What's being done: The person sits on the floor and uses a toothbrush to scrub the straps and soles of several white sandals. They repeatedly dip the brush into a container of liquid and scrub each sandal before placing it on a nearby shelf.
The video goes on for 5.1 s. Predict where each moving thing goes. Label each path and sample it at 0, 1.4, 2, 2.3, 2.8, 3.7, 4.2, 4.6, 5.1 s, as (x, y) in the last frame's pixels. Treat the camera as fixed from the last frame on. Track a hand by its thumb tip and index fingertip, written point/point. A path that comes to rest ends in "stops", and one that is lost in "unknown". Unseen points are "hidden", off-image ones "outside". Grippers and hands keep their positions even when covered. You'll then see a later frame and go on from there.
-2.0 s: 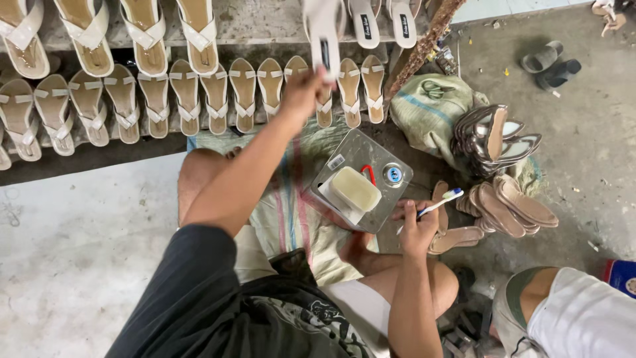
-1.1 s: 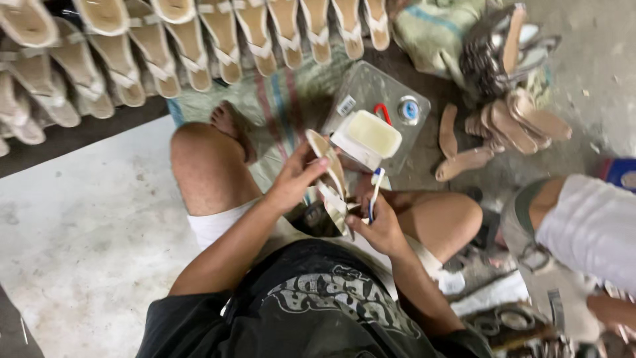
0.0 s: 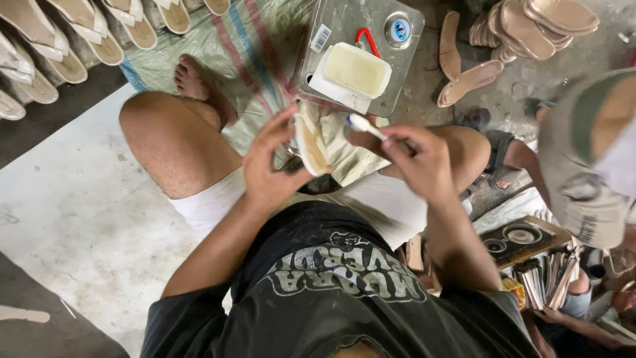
white and blue toothbrush: (378, 133) (356, 176) (366, 168) (367, 173) (368, 160) (355, 162) (351, 180) (356, 138) (383, 155)
white sandal with tan sole: (310, 139) (326, 155) (337, 166) (339, 168) (321, 193) (317, 181) (319, 175) (321, 176) (311, 97)
left hand: (325, 164)/(294, 129) (336, 190)/(319, 151) (341, 213)/(331, 148) (336, 212)/(331, 138) (317, 179)/(334, 133) (300, 151)/(317, 113) (286, 136)/(312, 103) (286, 130)/(324, 137) (263, 128)/(301, 101)
right hand: (388, 144)/(386, 131) (361, 179)/(362, 172) (372, 172)/(376, 163) (372, 174)/(377, 166) (376, 162)/(382, 153) (370, 163)/(371, 161) (362, 176)/(364, 170) (372, 149)/(371, 138) (350, 178)/(348, 158)

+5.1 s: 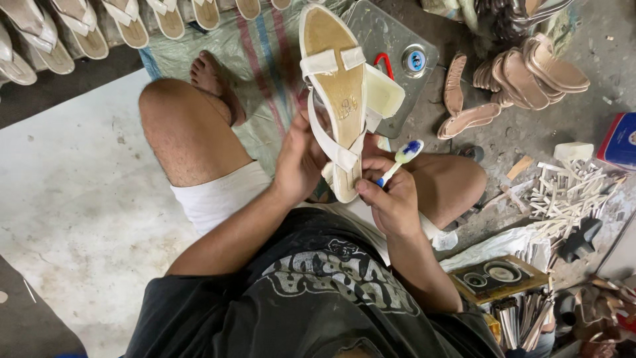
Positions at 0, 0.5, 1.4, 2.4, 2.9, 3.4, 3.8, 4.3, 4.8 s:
white and blue toothbrush: (394, 168) (392, 136) (378, 180) (376, 166) (371, 179) (373, 195) (406, 191) (401, 116) (402, 120)
white sandal with tan sole: (338, 101) (356, 134) (345, 111) (333, 109) (314, 102) (317, 102) (349, 106) (353, 123) (320, 126)
left hand: (293, 120)/(329, 103) (329, 178)/(342, 180) (327, 173)/(336, 178) (330, 164)/(346, 172) (324, 158)/(338, 165) (314, 144)/(332, 147) (348, 158)/(355, 147) (345, 152)/(330, 122) (328, 146)/(311, 127)
right hand: (360, 184)/(358, 166) (405, 145)/(411, 135) (388, 176)/(391, 168) (387, 172)/(389, 163) (382, 185)/(384, 177) (379, 196)/(384, 186) (380, 161)/(397, 158) (399, 130)/(402, 119) (411, 133)/(408, 125)

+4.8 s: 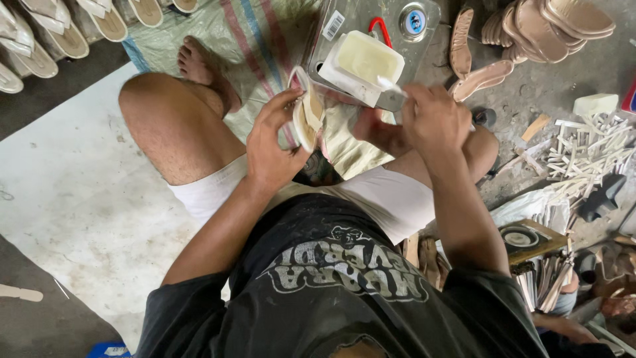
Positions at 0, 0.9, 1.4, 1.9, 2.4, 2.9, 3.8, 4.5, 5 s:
white and blue toothbrush: (399, 91) (360, 174) (363, 171) (385, 120) (378, 136) (380, 145) (405, 79) (379, 145) (369, 158)
white sandal with tan sole: (306, 111) (323, 105) (336, 123) (340, 153) (338, 161) (334, 178) (320, 147) (330, 140) (337, 143)
left hand: (317, 132)/(296, 113) (328, 149)/(320, 150) (337, 150)/(326, 122) (327, 178)/(345, 133) (322, 171)/(343, 125) (320, 173)/(344, 127) (294, 115)/(323, 116) (309, 130)/(327, 143) (316, 138)/(334, 149)
right hand: (410, 104)/(406, 96) (363, 179)/(364, 171) (366, 174)/(370, 166) (387, 134)/(394, 122) (388, 138)/(392, 132) (393, 141)/(398, 138) (404, 88)/(404, 74) (385, 153)/(382, 138) (369, 161)/(370, 150)

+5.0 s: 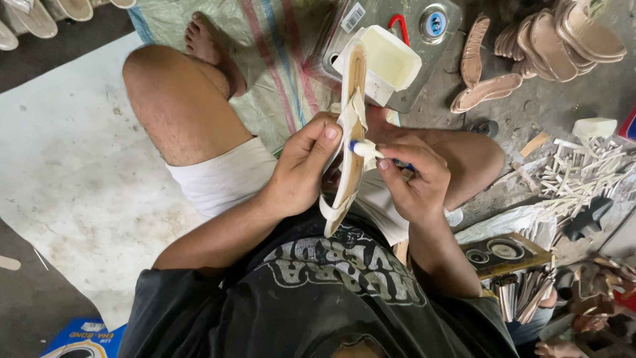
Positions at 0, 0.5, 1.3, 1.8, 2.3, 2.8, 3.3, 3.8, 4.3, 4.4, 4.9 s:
white and blue toothbrush: (382, 156) (364, 181) (410, 109) (494, 82) (505, 56) (500, 50) (502, 45) (500, 49) (430, 77) (421, 98) (392, 126)
white sandal with tan sole: (350, 137) (337, 123) (337, 97) (390, 114) (416, 121) outside outside hidden hidden hidden hidden
white sandal with tan sole: hidden hidden hidden hidden hidden outside outside outside (411, 53) (398, 59) (324, 125)
left hand: (332, 130)/(347, 143) (317, 109)/(338, 125) (302, 113)/(323, 74) (357, 199)/(363, 172) (350, 145)/(383, 75) unknown
right hand: (380, 159)/(383, 148) (369, 181)/(371, 174) (396, 134)/(378, 116) (418, 125)/(449, 106) (435, 103)/(458, 90) (465, 39)/(481, 45) (466, 35)/(482, 41) (468, 38)/(478, 47) (397, 114)/(384, 69) (378, 126)/(388, 93) (368, 145)/(379, 132)

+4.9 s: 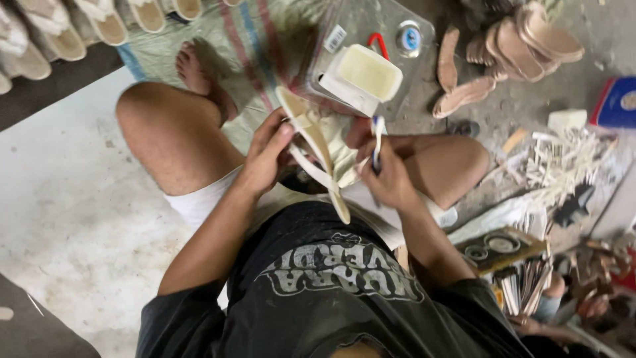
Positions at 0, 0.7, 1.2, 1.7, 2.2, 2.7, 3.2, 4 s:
white and blue toothbrush: (378, 147) (406, 129) (361, 163) (369, 163) (371, 174) (374, 181) (379, 156) (369, 173)
white sandal with tan sole: (314, 151) (310, 134) (338, 132) (347, 147) (352, 161) (360, 158) (351, 178) (340, 182)
left hand: (297, 130)/(303, 111) (318, 153)/(296, 108) (340, 176)/(329, 154) (344, 188)/(329, 159) (348, 195)/(338, 152) (346, 200)/(345, 134) (336, 172)/(355, 124) (324, 149)/(342, 104)
right hand: (357, 165)/(366, 153) (414, 132)/(411, 121) (369, 173)/(369, 162) (376, 170)/(378, 162) (376, 180)/(379, 171) (380, 180)/(382, 172) (383, 160)/(387, 151) (378, 170)/(380, 162)

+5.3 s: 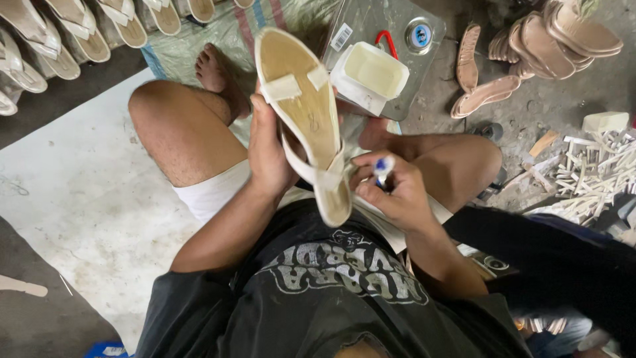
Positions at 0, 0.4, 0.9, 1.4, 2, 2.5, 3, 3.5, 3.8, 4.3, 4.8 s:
white and blue toothbrush: (382, 175) (377, 154) (395, 81) (400, 133) (384, 143) (374, 162) (373, 162) (377, 169) (375, 173) (375, 172) (363, 201)
white sandal with tan sole: (308, 121) (315, 104) (312, 115) (325, 118) (350, 134) (335, 112) (329, 109) (329, 105) (319, 102) (312, 101) (310, 98)
left hand: (253, 101)/(297, 70) (306, 141)/(328, 105) (307, 131)/(319, 134) (304, 141)/(322, 140) (331, 167)/(340, 172) (328, 156)/(337, 163) (325, 152)/(337, 158) (329, 151)/(341, 155) (323, 146)/(337, 148) (321, 142)/(335, 144) (307, 118)/(327, 116)
right hand: (359, 189)/(357, 170) (349, 178)/(349, 159) (405, 90)/(401, 83) (401, 136)/(401, 125) (388, 145)/(393, 136) (375, 164)/(381, 155) (376, 164)/(381, 155) (383, 171)/(386, 162) (380, 175)/(383, 166) (379, 175)/(382, 166) (351, 188)/(372, 172)

